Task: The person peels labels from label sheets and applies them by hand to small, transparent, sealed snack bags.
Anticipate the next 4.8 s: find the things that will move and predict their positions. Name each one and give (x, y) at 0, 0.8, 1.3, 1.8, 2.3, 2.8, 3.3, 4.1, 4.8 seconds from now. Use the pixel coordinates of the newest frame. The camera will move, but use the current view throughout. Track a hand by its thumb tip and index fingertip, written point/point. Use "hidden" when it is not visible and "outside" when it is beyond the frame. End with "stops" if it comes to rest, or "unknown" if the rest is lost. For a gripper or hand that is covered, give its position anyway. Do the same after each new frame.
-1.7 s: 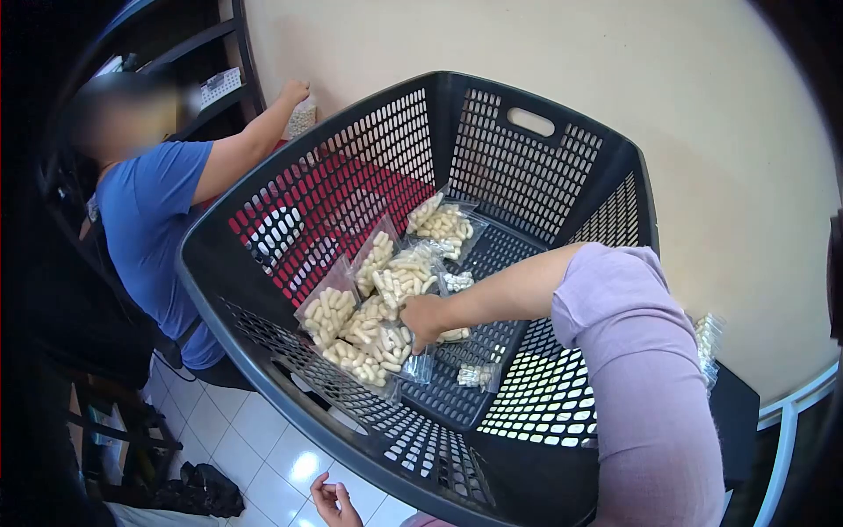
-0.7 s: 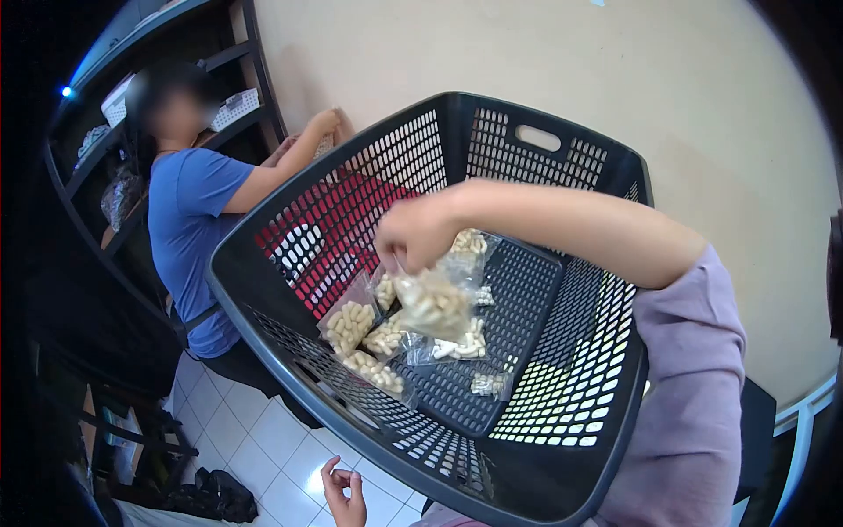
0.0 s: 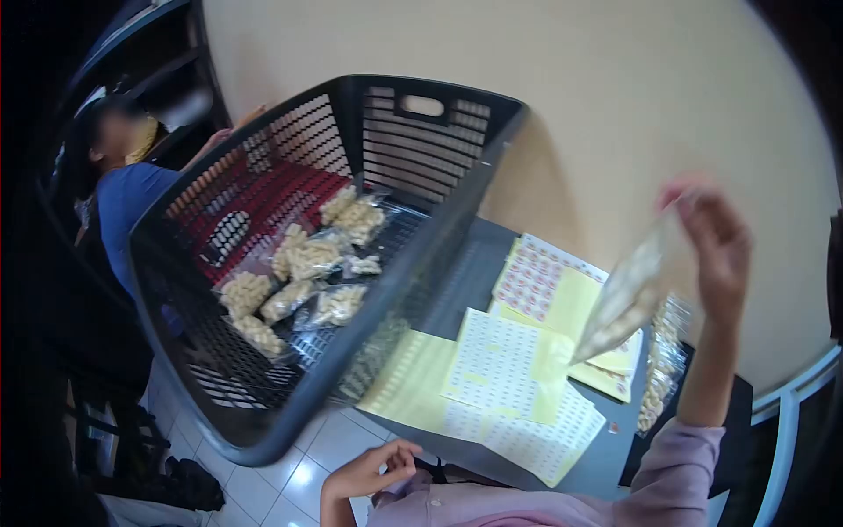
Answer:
clear bag of pale snack sticks: (630, 292) (595, 372) (572, 352) (588, 358) (597, 370) (596, 363) (599, 360) (603, 356) (594, 354)
left hand: (414, 472)/(418, 456) (585, 376)/(581, 358) (573, 373)/(560, 342) (582, 378)/(577, 350) (595, 353)/(592, 327) (598, 348)/(591, 316) (601, 347)/(587, 308) (597, 339)/(575, 296) (572, 327)/(552, 285)
right hand: (675, 210)/(667, 187) (606, 335)/(604, 323) (589, 350)/(603, 309) (604, 349)/(609, 321) (611, 346)/(611, 338) (603, 349)/(605, 344) (611, 347)/(610, 344) (631, 338)/(616, 336) (626, 337)/(609, 338)

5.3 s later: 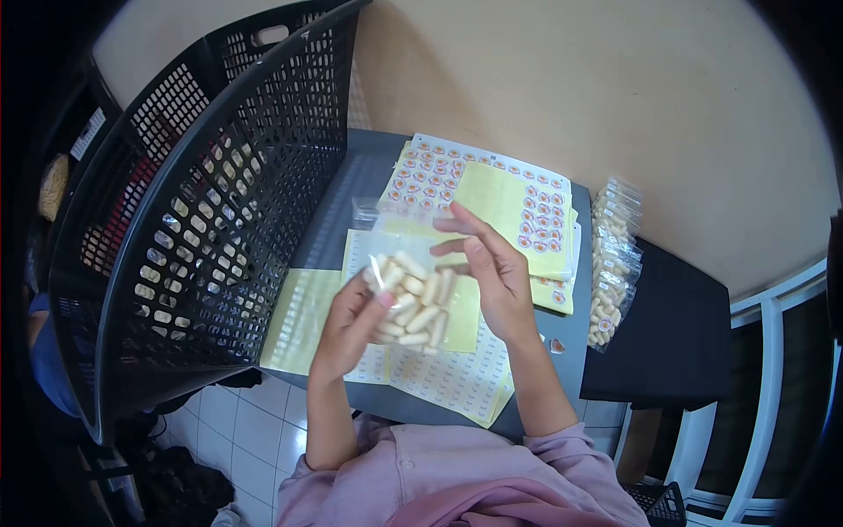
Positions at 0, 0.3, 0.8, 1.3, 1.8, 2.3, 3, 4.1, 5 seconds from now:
clear bag of pale snack sticks: (408, 290) (335, 284) (372, 286) (380, 284) (379, 286) (406, 293) (448, 308) (448, 299) (411, 254)
small white rectangular label: hidden hidden hidden hidden hidden (452, 293) (444, 279) (434, 273) hidden
left hand: (391, 296)/(394, 262) (309, 279)/(348, 267) (354, 275)/(386, 281) (357, 277)/(391, 283) (357, 277)/(391, 282) (384, 287)/(404, 282) (452, 329)/(431, 272) (459, 330)/(434, 270) (385, 252)/(409, 238)
right hand: (471, 237)/(451, 212) (466, 298)/(481, 269) (436, 324)/(455, 285) (433, 323)/(447, 300) (438, 316)/(445, 303) (458, 298)/(461, 296) (459, 282)/(475, 246) (445, 276)/(478, 233) (582, 268)/(585, 256)

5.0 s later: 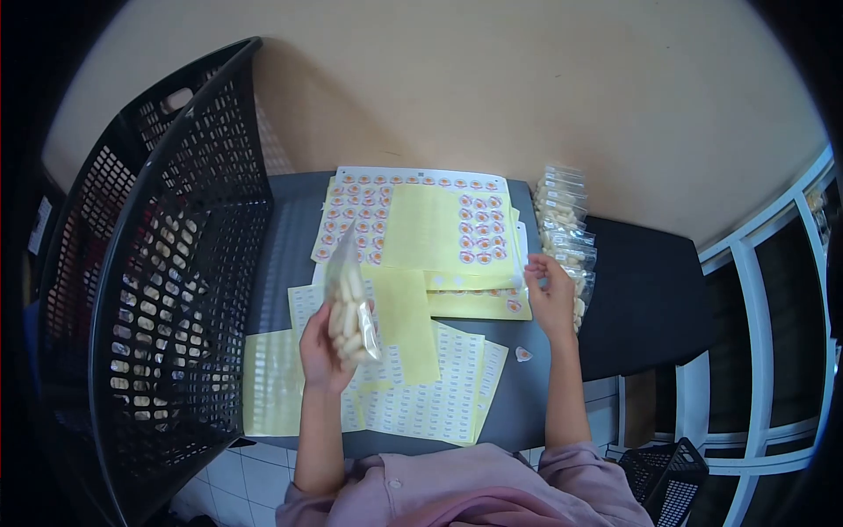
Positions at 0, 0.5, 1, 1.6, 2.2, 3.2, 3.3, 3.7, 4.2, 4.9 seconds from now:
clear bag of pale snack sticks: (350, 306) (464, 230) (470, 240) (473, 243) (510, 246) (495, 279) (499, 281) (524, 285) (553, 296) (565, 308)
small white rectangular label: hidden hidden hidden hidden (483, 206) (465, 233) (470, 232) (500, 239) (533, 241) (551, 249)
round pink and orange sticker: hidden hidden hidden (498, 243) (545, 233) (507, 298) (509, 299) (527, 300) (556, 304) (565, 322)
left hand: (323, 311)/(345, 288) (453, 213)/(476, 220) (455, 223)/(476, 231) (459, 226)/(480, 230) (490, 228)/(492, 224) (484, 277)/(487, 256) (488, 279)/(491, 258) (511, 281)/(516, 263) (549, 292)/(545, 265) (563, 328)/(560, 281)
right hand: (531, 273)/(532, 260) (497, 260)/(503, 251) (496, 259)/(502, 256) (507, 251)/(509, 249) (539, 239)/(536, 238) (510, 323)/(513, 314) (516, 325)/(516, 317) (530, 329)/(533, 317) (555, 338)/(559, 327) (578, 352)/(584, 351)

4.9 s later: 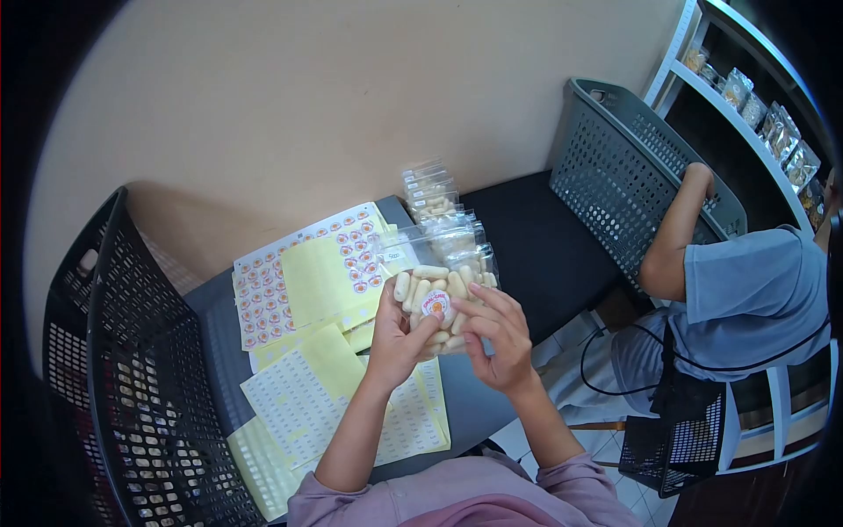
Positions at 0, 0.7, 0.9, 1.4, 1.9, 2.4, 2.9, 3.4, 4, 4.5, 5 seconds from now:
clear bag of pale snack sticks: (431, 296) (511, 326) (515, 321) (475, 338) (460, 339) (529, 288) (488, 290) (488, 294) (488, 294) (502, 280) (510, 221)
small white rectangular label: (391, 254) (490, 292) (495, 285) (444, 304) (427, 312) (515, 262) hidden hidden hidden hidden hidden
round pink and orange sticker: (437, 308) (507, 346) (513, 341) (478, 352) (460, 357) (525, 301) (490, 302) (492, 305) (493, 307) (508, 301) (517, 240)
left hand: (440, 314)/(420, 274) (510, 355)/(497, 307) (511, 353)/(500, 309) (472, 352)/(471, 327) (470, 372)/(447, 322) (435, 353)/(415, 310) (393, 357)/(379, 325) (351, 368)/(334, 338) (343, 389)/(321, 363) (444, 321)/(429, 295) (490, 286)/(475, 262)
right hand: (464, 328)/(466, 325) (510, 365)/(516, 326) (509, 363)/(516, 329) (476, 379)/(479, 342) (465, 384)/(463, 360) (520, 319)/(526, 298) (493, 318)/(509, 288) (494, 327)/(519, 294) (483, 326)/(517, 281) (492, 310)/(524, 266) (503, 248)/(526, 214)

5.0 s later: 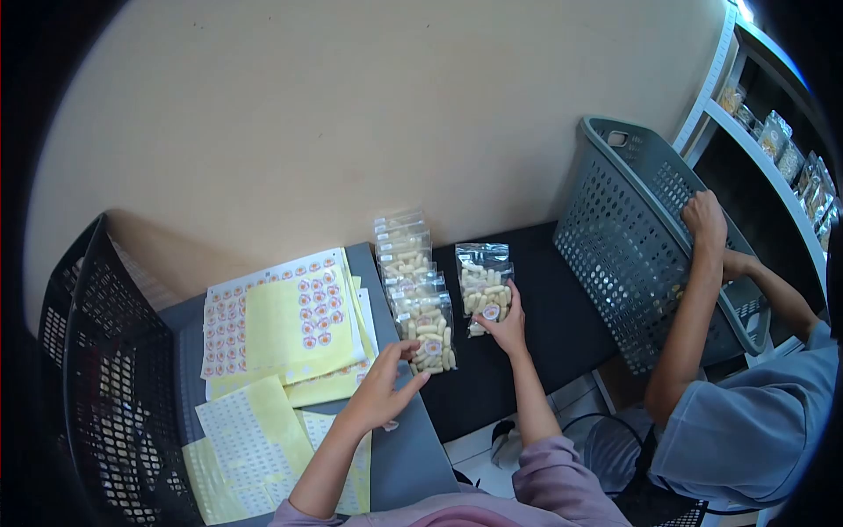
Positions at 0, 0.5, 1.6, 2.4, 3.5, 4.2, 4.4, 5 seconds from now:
clear bag of pale snack sticks: (486, 289) (450, 237) (450, 232) (450, 232) hidden hidden hidden hidden
round pink and orange sticker: (490, 312) (452, 251) (451, 249) (451, 249) hidden hidden hidden hidden
clear bag of pale snack sticks: (429, 341) (429, 341) (430, 329) (498, 289) (450, 243) (450, 243) hidden hidden
clear bag of pale snack sticks: hidden hidden hidden (426, 319) (426, 319) (473, 289) (462, 255) (453, 257)
left hand: (426, 378)/(417, 345) (447, 390)/(443, 373) (454, 393)/(443, 365) (452, 425)/(447, 391) (456, 376)/(436, 357) (400, 469)/(397, 439) (353, 485)/(354, 454) (295, 494)/(286, 465)
right hand: (474, 317)/(509, 280) (438, 259)/(475, 224) (447, 323)/(450, 299) (505, 302)/(510, 291) (464, 298)/(477, 284) (479, 306)/(486, 293) (470, 273)/(477, 260) (472, 290)/(488, 278)

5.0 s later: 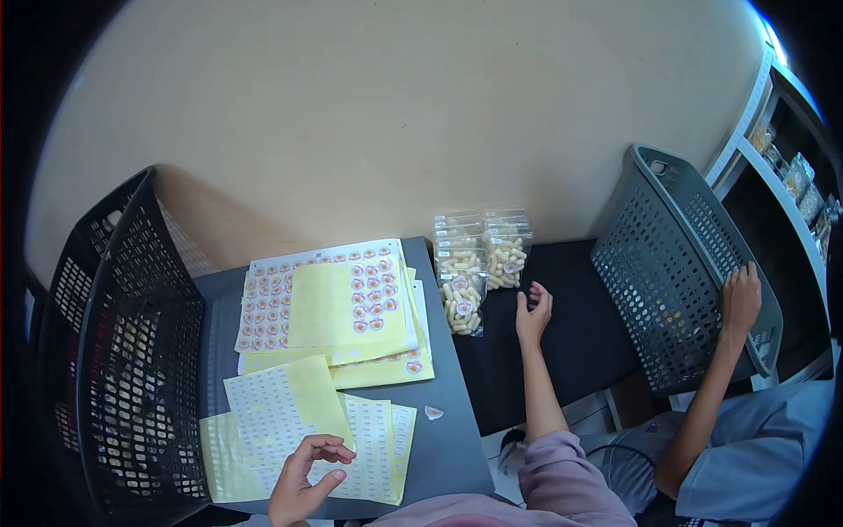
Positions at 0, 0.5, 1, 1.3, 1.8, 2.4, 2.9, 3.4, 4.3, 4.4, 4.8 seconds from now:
clear bag of pale snack sticks: (462, 306) (470, 305) (507, 273) stops
clear bag of pale snack sticks: hidden hidden hidden hidden hidden (130, 442) (157, 427) hidden (288, 440) (296, 455) (262, 449)
left hand: (344, 475)/(339, 445) (295, 502)/(291, 479) (311, 479)/(306, 457) (317, 473)/(311, 450) outside outside outside outside (274, 420)/(284, 413) (294, 434)/(300, 425) (262, 425)/(238, 398)
right hand: (519, 293)/(535, 283) (467, 329)/(485, 317) (508, 295)/(517, 284) (515, 302)/(531, 283) (243, 136)/(244, 115) (114, 434)/(108, 416) (169, 428)/(153, 413) unknown

